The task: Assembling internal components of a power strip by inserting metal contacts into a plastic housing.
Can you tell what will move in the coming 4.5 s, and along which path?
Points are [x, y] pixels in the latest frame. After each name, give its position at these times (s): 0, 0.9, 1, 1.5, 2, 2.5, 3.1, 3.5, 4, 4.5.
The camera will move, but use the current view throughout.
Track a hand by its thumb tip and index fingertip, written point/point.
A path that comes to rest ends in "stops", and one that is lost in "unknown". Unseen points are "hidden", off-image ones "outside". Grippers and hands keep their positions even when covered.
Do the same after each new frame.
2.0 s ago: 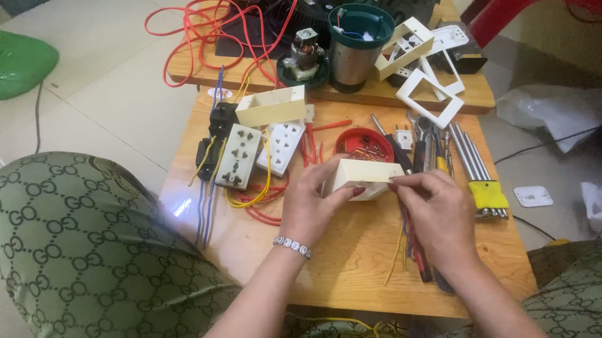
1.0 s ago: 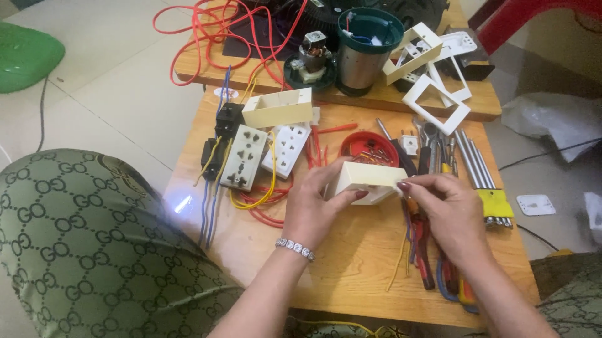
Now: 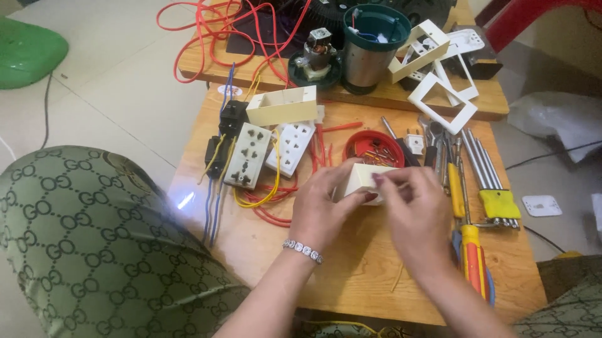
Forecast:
cream plastic socket housing: [363, 181] [379, 197] [374, 201] [372, 204] [369, 206] [363, 210] [368, 205] [378, 198] [379, 199] [385, 199]
small white cleaning wad: [380, 174] [401, 179] [398, 179] [382, 181] [382, 182] [366, 193] [377, 182] [395, 174] stops
left hand: [372, 198]/[358, 160] [383, 217]/[374, 187] [383, 219]/[372, 188] [383, 220]/[369, 190] [384, 219]/[367, 190] [375, 215]/[364, 190] [382, 218]/[365, 189] [382, 218]/[366, 187] [383, 219]/[366, 191] [381, 221]/[371, 194]
right hand: [376, 181]/[382, 180] [406, 178]/[408, 174] [393, 183]/[391, 183] [388, 183]/[391, 184] [385, 185]/[386, 187] [370, 201]/[369, 198] [382, 182]/[383, 185] [404, 176]/[404, 166] [399, 181]/[400, 173] [407, 175]/[406, 177]

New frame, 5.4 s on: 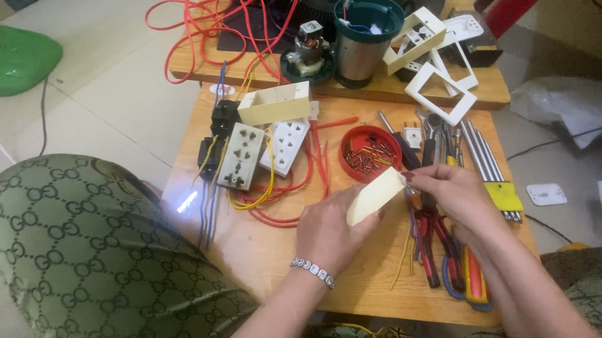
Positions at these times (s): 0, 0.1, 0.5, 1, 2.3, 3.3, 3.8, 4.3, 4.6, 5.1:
cream plastic socket housing: [375, 196] [378, 196] [377, 197] [372, 198] [367, 201] [370, 199] [378, 197] [371, 201] [362, 204] [360, 207]
small white cleaning wad: [404, 179] [397, 172] [412, 177] [394, 180] hidden hidden [402, 167] hidden hidden hidden
left hand: [375, 216]/[361, 190] [381, 217]/[365, 190] [377, 216]/[363, 190] [375, 217]/[364, 190] [379, 214]/[363, 189] [377, 215]/[362, 189] [381, 215]/[365, 190] [380, 220]/[342, 163] [374, 213]/[334, 156] [371, 217]/[333, 154]
right hand: [411, 180]/[410, 181] [403, 178]/[403, 173] [424, 179]/[419, 176] [410, 189]/[402, 180] [384, 197]/[381, 190] [392, 168]/[397, 166] [412, 165]/[416, 163] [397, 176]/[402, 176] [367, 187]/[379, 195] [364, 186]/[369, 194]

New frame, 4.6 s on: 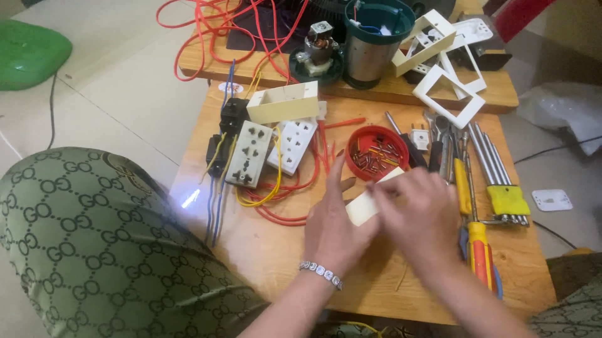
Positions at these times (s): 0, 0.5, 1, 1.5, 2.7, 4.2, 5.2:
cream plastic socket housing: [367, 203] [365, 206] [366, 204] [376, 197] [380, 194] [375, 194] [384, 190]
left hand: [379, 211]/[340, 154] [376, 215]/[339, 153] [378, 212]/[338, 152] [369, 209]/[336, 151] [376, 218]/[361, 197] [379, 219]/[361, 197] [359, 211]/[366, 196]
right hand: [373, 186]/[385, 194] [369, 185]/[375, 193] [368, 196]/[374, 197] [355, 206]/[358, 206] [380, 205]/[387, 209] [388, 191]/[395, 198] [363, 222]/[366, 219]

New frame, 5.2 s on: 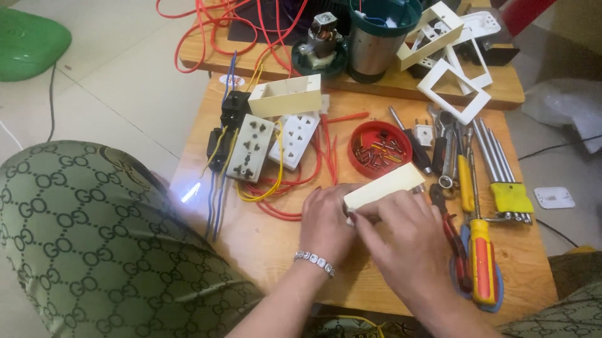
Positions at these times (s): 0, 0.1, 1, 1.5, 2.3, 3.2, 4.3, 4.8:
cream plastic socket housing: [381, 188] [378, 192] [384, 191] [405, 177] [399, 187] [392, 189] [398, 187] [397, 181]
small white cleaning wad: [350, 219] [358, 214] [423, 173] [429, 166] hidden [404, 165] hidden hidden
left hand: [356, 209]/[363, 194] [374, 211]/[359, 194] [401, 219]/[367, 168] [412, 195]/[396, 148] [383, 212]/[364, 177] stops
right hand: [360, 220]/[363, 218] [375, 203]/[381, 206] [431, 179]/[428, 172] [436, 170]/[436, 162] [434, 172]/[438, 179] [413, 172]/[419, 178] [417, 186]/[418, 191] [389, 194]/[390, 190]

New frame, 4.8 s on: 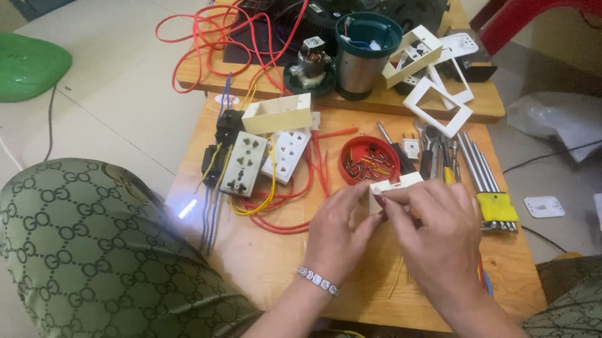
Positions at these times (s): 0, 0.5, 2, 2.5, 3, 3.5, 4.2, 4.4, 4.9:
cream plastic socket housing: [393, 189] [398, 191] [394, 201] [395, 197] [395, 197] [395, 198] [394, 199] [394, 199] [401, 195]
small white cleaning wad: hidden [381, 200] [407, 186] [407, 188] [405, 187] [412, 190] [406, 190] [408, 188] [401, 206]
left hand: [377, 219]/[366, 184] [378, 220]/[367, 186] [402, 222]/[382, 185] stops
right hand: [386, 201]/[386, 197] [391, 210]/[389, 207] [420, 191]/[415, 184] [412, 210]/[412, 196] [414, 206]/[413, 188] [413, 203]/[413, 177] [414, 203]/[414, 189] [413, 202]/[414, 185] [410, 216]/[408, 206]

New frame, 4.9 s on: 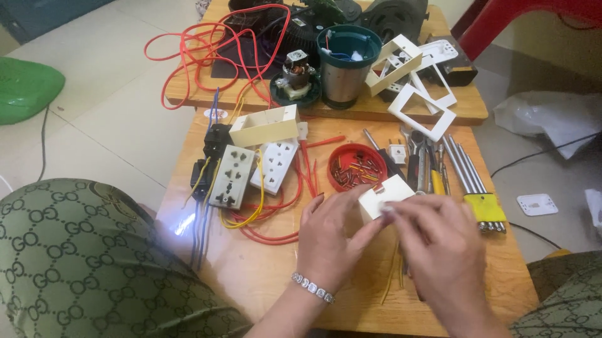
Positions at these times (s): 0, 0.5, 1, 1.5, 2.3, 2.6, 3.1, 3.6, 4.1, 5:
cream plastic socket housing: [385, 196] [382, 198] [385, 199] [384, 199] [383, 197] [386, 192] [381, 195] [383, 189] [374, 198] [372, 204]
small white cleaning wad: [386, 207] [399, 198] [413, 194] [416, 189] [394, 199] [361, 212] [381, 201] [367, 202] [371, 191] [379, 187]
left hand: [386, 221]/[368, 186] [386, 222]/[368, 188] [384, 224]/[369, 189] [383, 222]/[368, 186] [384, 223]/[368, 188] [366, 223]/[368, 187] [379, 224]/[368, 186] [373, 225]/[367, 188] [376, 226]/[366, 189] [382, 226]/[370, 190]
right hand: [394, 217]/[392, 207] [405, 207]/[406, 202] [412, 202]/[423, 206] [418, 195]/[426, 199] [395, 205]/[403, 206] [368, 226]/[371, 220] [383, 208]/[387, 208] [373, 215]/[374, 204] [376, 202]/[379, 195] [381, 196]/[386, 189]

